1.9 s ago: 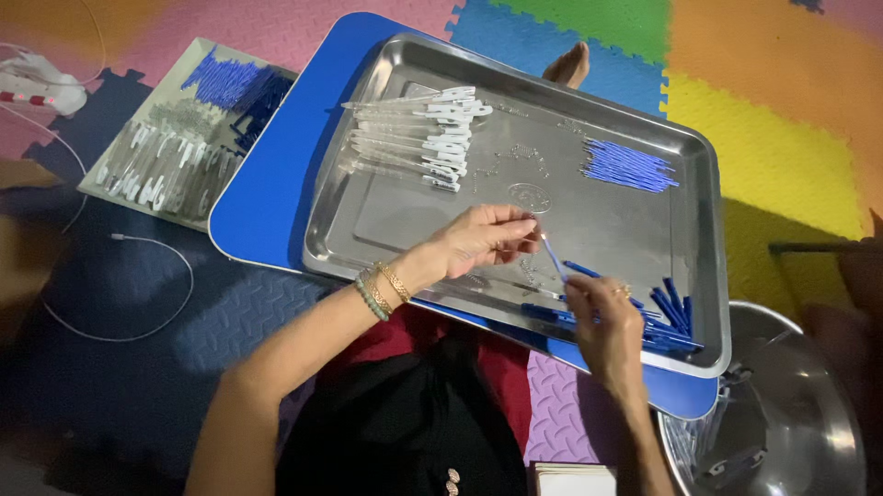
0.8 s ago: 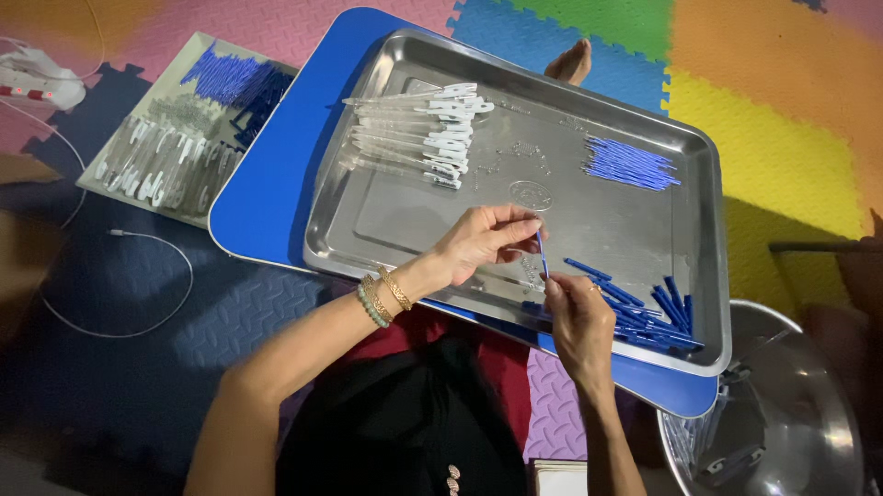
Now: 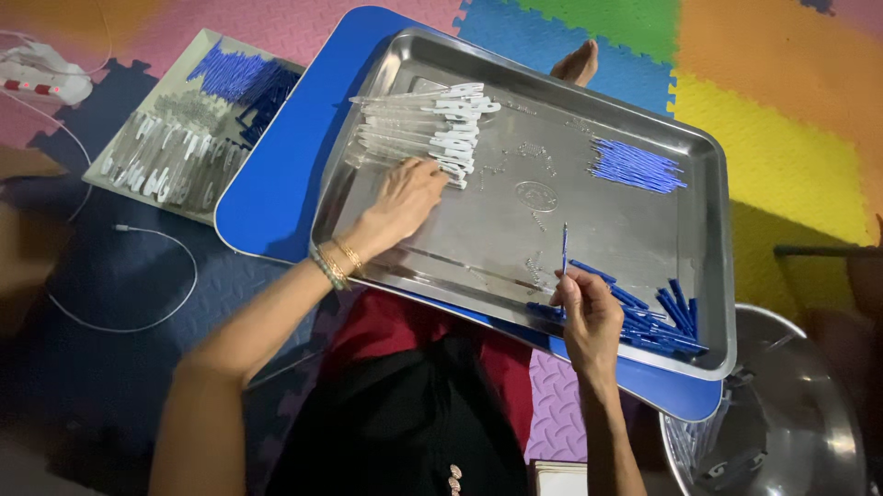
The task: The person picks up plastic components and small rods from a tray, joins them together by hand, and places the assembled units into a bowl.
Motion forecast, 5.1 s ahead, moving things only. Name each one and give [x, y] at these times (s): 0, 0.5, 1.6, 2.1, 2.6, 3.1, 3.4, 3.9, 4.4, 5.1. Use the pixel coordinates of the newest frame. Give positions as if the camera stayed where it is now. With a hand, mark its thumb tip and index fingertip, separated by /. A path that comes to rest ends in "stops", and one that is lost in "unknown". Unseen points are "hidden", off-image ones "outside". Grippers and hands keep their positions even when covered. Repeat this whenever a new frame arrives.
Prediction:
thin blue ink refill: [564, 252] [525, 263] hidden hidden hidden hidden hidden hidden hidden hidden
clear pen barrel with white clip: [411, 176] [439, 216] [491, 336] [490, 315] [491, 314] [491, 318] [499, 317] [505, 309] [509, 311] [514, 307]
dark blue pen plunger: hidden hidden hidden [566, 282] [562, 303] [566, 307] [582, 297] [590, 302] [593, 304] [599, 301]
left hand: [435, 200]/[440, 188] [459, 226]/[462, 225] [506, 327]/[530, 280] [500, 317]/[522, 288] [501, 315]/[523, 295] [502, 315]/[532, 299] [506, 339]/[529, 298] [515, 324]/[530, 296] [518, 324]/[531, 299] [522, 320]/[538, 293]
right hand: [567, 279]/[557, 275] [545, 283]/[542, 279] [552, 307]/[541, 295] [567, 297]/[564, 282] [560, 308]/[554, 298] [561, 311]/[562, 291] [588, 298]/[588, 283] [594, 309]/[595, 287] [589, 311]/[592, 292] [599, 304]/[607, 285]

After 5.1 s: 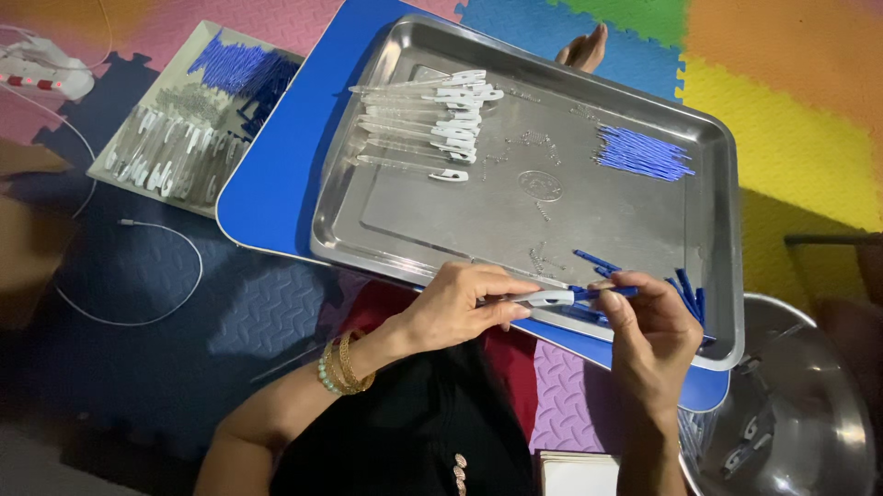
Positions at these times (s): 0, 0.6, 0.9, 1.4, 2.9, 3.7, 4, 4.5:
dark blue pen plunger: [606, 292] [603, 293] [592, 293] [597, 296] [579, 286] hidden hidden hidden
left hand: [527, 312]/[544, 284] [516, 310]/[531, 286] [514, 313]/[529, 285] [517, 315]/[532, 289] [534, 303]/[548, 290] [463, 270]/[468, 241] [458, 255]/[464, 229] [440, 187]/[449, 175]
right hand: [606, 295]/[614, 275] [614, 295]/[625, 277] [593, 302]/[607, 276] [599, 301]/[610, 284] [594, 302]/[578, 273] [826, 406]/[875, 412] [695, 301]/[694, 292] [617, 246]/[615, 230]

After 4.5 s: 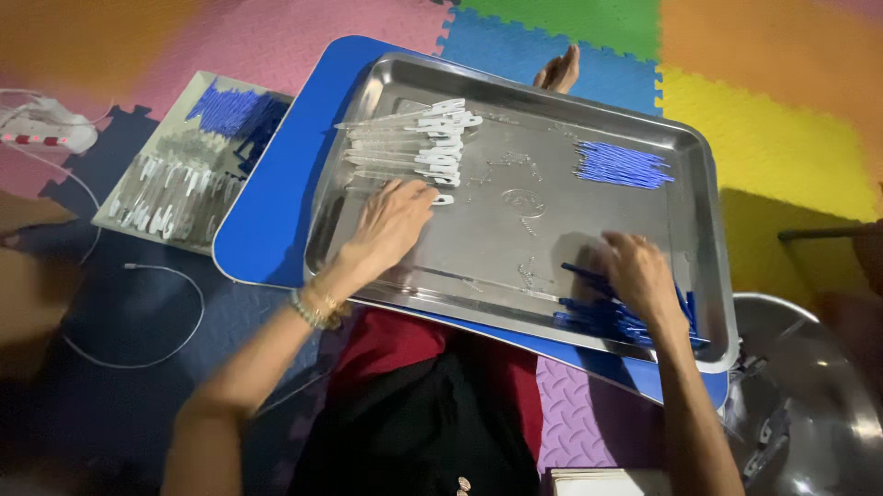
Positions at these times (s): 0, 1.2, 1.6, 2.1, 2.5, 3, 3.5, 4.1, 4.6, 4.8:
clear pen barrel with white clip: [402, 194] [447, 257] [462, 271] [390, 234] [195, 231] [258, 201] [431, 279] [439, 283] [461, 252] [465, 256]
thin blue ink refill: hidden hidden [537, 264] [529, 270] [541, 278] [527, 274] [517, 278] [520, 285] [572, 279] [584, 284]
left hand: [428, 211]/[436, 199] [457, 254]/[483, 231] [471, 266]/[505, 260] [395, 239]/[428, 202] [199, 215]/[204, 194] [294, 199]/[294, 171] [453, 285]/[476, 256] [466, 291]/[486, 268] [497, 271]/[500, 260] [518, 273]/[502, 266]
right hand: [605, 255]/[602, 239] [597, 254]/[586, 249] [573, 269]/[560, 274] [565, 292]/[550, 273] [574, 303]/[561, 284] [556, 292]/[548, 277] [560, 301]/[542, 285] [566, 298]/[552, 286] [597, 286]/[593, 279] [606, 291]/[602, 284]

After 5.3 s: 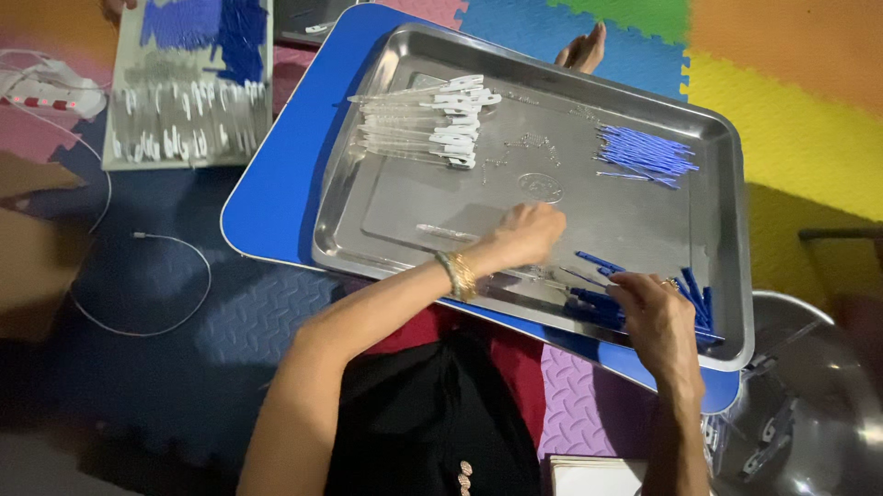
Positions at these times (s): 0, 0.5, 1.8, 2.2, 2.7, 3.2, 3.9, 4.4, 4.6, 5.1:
clear pen barrel with white clip: [466, 236] [466, 236] [466, 236] [477, 235] [488, 247] [488, 252] [518, 255] [519, 242] [531, 243] [544, 247]
thin blue ink refill: [589, 280] [584, 262] [579, 251] [571, 270] [568, 271] [569, 273] hidden hidden hidden hidden
dark blue pen plunger: hidden hidden hidden hidden hidden hidden hidden [613, 236] [656, 232] [609, 248]
dark blue pen plunger: hidden hidden hidden hidden hidden hidden [599, 261] [589, 259] [585, 259] [569, 217]
left hand: [537, 254]/[543, 240] [563, 228]/[566, 217] [553, 243]/[560, 219] [482, 243]/[487, 236] [494, 255]/[502, 247] [496, 260]/[513, 249] [529, 270]/[544, 251] [532, 253]/[552, 223] [547, 256]/[562, 230] [579, 270]/[572, 249]
right hand: [612, 290]/[611, 282] [607, 277]/[606, 271] [587, 268]/[591, 265] [590, 286]/[590, 279] [587, 287]/[585, 281] [600, 290]/[594, 281] [640, 249]/[638, 225] [613, 244]/[619, 235] [654, 239]/[644, 225] [594, 248]/[593, 242]

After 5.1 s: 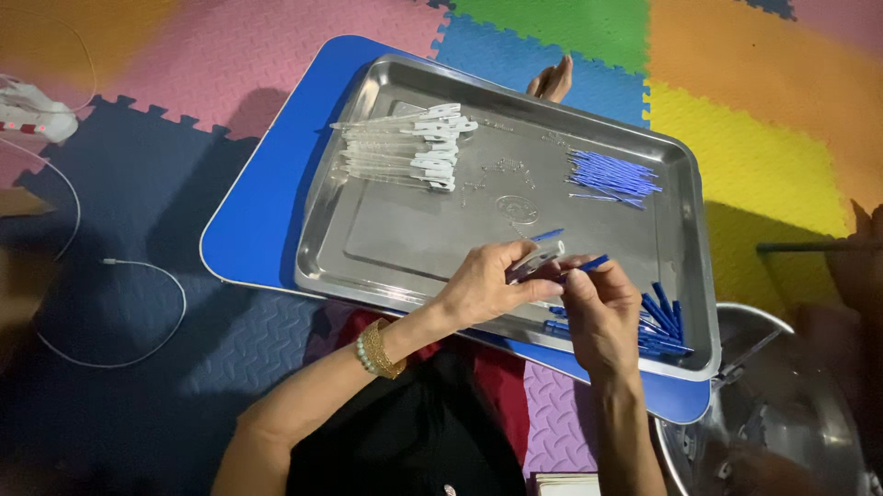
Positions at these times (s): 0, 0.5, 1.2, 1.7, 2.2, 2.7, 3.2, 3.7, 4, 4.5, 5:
clear pen barrel with white clip: [524, 267] [518, 273] [508, 279] [516, 290] [519, 294] [527, 298] [532, 297] [550, 316] [616, 321] hidden hidden
dark blue pen plunger: [585, 267] [576, 275] [605, 283] [597, 284] [597, 289] [595, 297] [581, 294] hidden hidden hidden hidden
left hand: [558, 288]/[550, 269] [549, 283]/[556, 251] [541, 286]/[557, 261] [538, 301]/[556, 281] [538, 313]/[549, 287] [542, 319]/[553, 296] [550, 312]/[557, 289] [550, 323]/[564, 319] [566, 312]/[573, 322] [456, 269]/[462, 251] [444, 256]/[452, 239]
right hand: [571, 267]/[569, 261] [569, 281]/[572, 271] [609, 284]/[610, 277] [589, 287]/[601, 267] [601, 289]/[603, 269] [587, 300]/[607, 286] [573, 304]/[576, 287] [590, 316]/[575, 293] [611, 340]/[593, 310] [808, 405]/[831, 409] [604, 209]/[608, 186]

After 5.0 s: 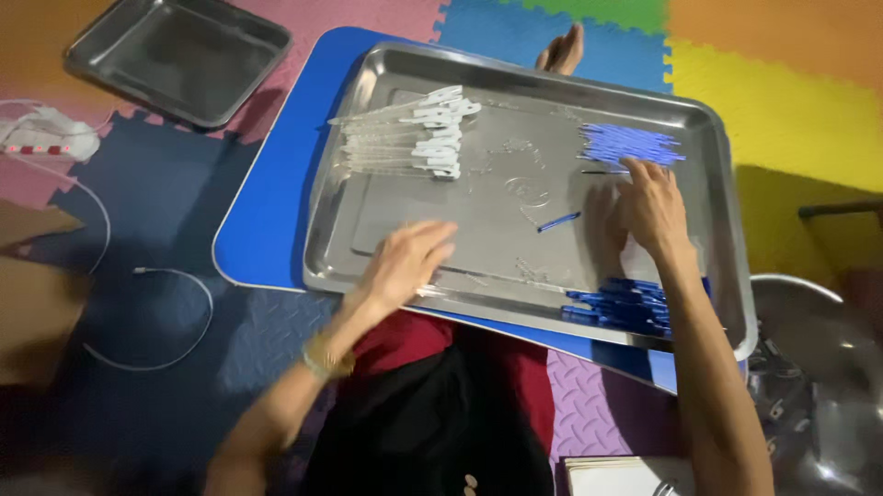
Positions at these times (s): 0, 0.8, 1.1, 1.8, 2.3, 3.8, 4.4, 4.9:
thin blue ink refill: hidden [612, 218] [631, 228] [518, 280] [522, 294] [491, 274] [487, 272] hidden
thin blue ink refill: hidden [597, 215] [605, 226] [606, 245] stops
clear pen barrel with white clip: hidden [398, 204] [384, 217] [386, 225] [386, 225] [413, 246] [433, 262] [464, 239]
bunch of clear pen barrels: [403, 163] [404, 188] stops
left hand: [450, 245]/[458, 227] [396, 218]/[432, 173] [453, 270]/[457, 249] [491, 274]/[502, 273] [504, 289]/[516, 288] [448, 266]/[449, 250] [469, 275]/[474, 262] [492, 238]/[513, 202]
right hand: [620, 183]/[623, 159] [629, 231]/[626, 227] [642, 239]/[637, 230] [551, 296]/[536, 288] [535, 304]/[525, 294] [518, 287]/[507, 283] [508, 281]/[492, 272] [563, 227]/[551, 212]

